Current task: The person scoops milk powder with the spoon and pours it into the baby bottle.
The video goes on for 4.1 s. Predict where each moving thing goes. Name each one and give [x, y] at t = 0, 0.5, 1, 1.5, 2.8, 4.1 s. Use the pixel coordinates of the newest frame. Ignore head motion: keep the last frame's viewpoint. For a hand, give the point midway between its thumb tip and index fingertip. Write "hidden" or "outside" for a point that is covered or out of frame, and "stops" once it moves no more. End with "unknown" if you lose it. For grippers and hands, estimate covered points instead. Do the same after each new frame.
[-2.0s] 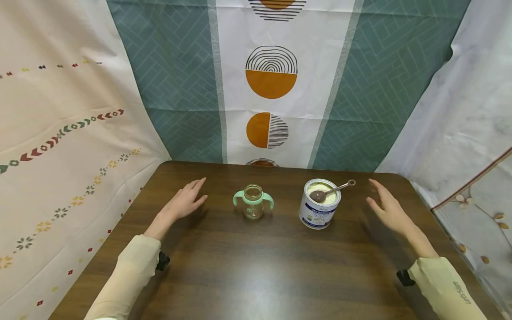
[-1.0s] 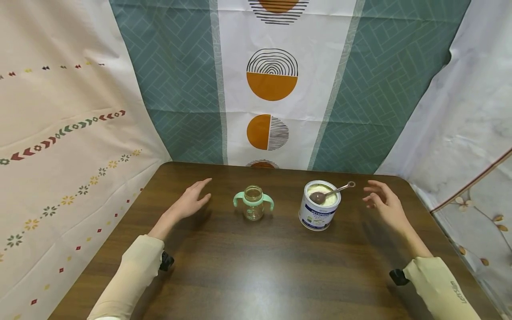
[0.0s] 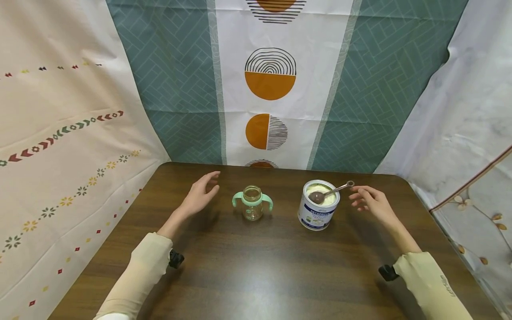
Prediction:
metal spoon: [329, 193] [329, 193] [329, 192] [329, 193] [331, 189] [338, 187]
left hand: [217, 179] [224, 179] [234, 179] [249, 179] [291, 188] [310, 194]
right hand: [352, 190] [347, 189] [343, 185] [342, 184] [346, 182] [345, 181]

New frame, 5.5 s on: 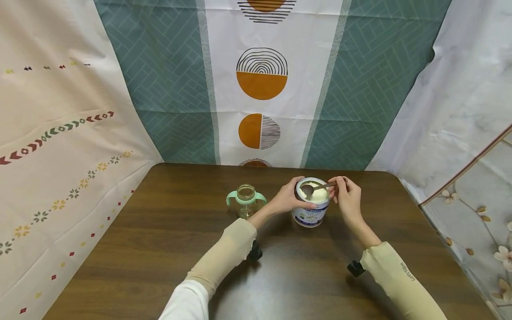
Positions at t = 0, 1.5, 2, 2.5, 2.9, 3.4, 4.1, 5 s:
metal spoon: [319, 188] [329, 184] [326, 180] [322, 178] [318, 177] [314, 172] [307, 172] [292, 168]
left hand: [308, 191] [307, 190] [306, 191] [303, 191] [296, 187] [291, 182] [280, 181] [258, 176]
right hand: [332, 180] [343, 182] [341, 176] [336, 173] [333, 171] [331, 168] [323, 166] [307, 163]

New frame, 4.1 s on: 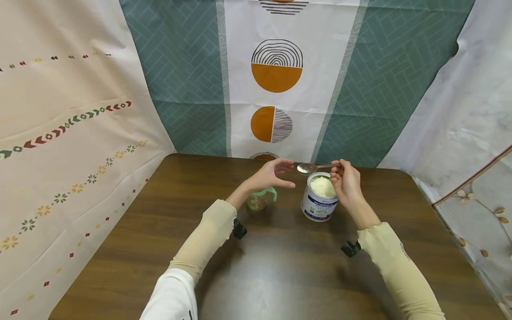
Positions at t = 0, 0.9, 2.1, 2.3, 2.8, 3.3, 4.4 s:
metal spoon: [319, 166] [304, 162] [284, 164] [279, 168] [272, 173] [268, 176] [264, 183]
left hand: [291, 174] [270, 169] [261, 178] [261, 181] [262, 186] stops
right hand: [335, 161] [320, 157] [298, 159] [293, 162] [285, 166] [275, 168] [267, 185]

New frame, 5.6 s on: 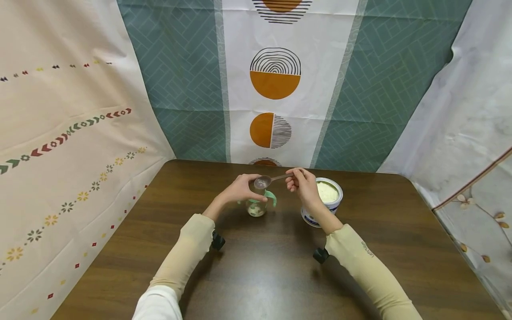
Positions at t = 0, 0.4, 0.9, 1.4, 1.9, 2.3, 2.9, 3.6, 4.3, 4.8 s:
metal spoon: [274, 179] [283, 173] [293, 169] [305, 168] [319, 169] [328, 172] [334, 178] [333, 180] [325, 180] [323, 181]
left hand: [265, 190] [266, 185] [270, 178] [274, 178] [282, 180] [288, 181] [296, 187] [306, 189] [314, 191] [318, 191]
right hand: [288, 170] [298, 168] [309, 165] [321, 164] [335, 164] [344, 165] [350, 168] [342, 168] [328, 172] [327, 172]

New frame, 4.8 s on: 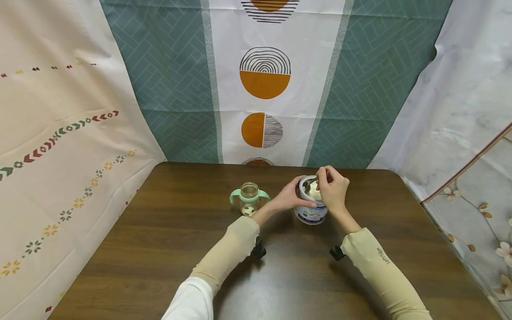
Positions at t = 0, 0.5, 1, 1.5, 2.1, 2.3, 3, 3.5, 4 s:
metal spoon: [314, 180] [320, 180] [326, 180] [332, 177] [330, 174] [330, 173] [327, 170] [324, 168] [320, 167]
left hand: [310, 190] [312, 190] [312, 190] [311, 190] [311, 189] [311, 189] [307, 186] [304, 183] [297, 179]
right hand: [318, 172] [333, 170] [343, 174] [345, 174] [343, 169] [343, 167] [340, 164] [337, 162] [334, 162]

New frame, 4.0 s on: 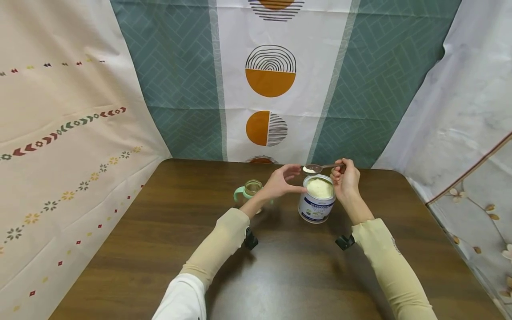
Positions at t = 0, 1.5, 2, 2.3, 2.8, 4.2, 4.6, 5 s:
metal spoon: [324, 166] [317, 165] [312, 167] [308, 166] [304, 167] [280, 171] [274, 174] [269, 176]
left hand: [301, 178] [291, 174] [287, 176] [284, 175] [279, 176] [263, 181] [261, 184] [261, 188]
right hand: [338, 160] [331, 159] [327, 161] [323, 161] [317, 162] [294, 165] [287, 166] [281, 167]

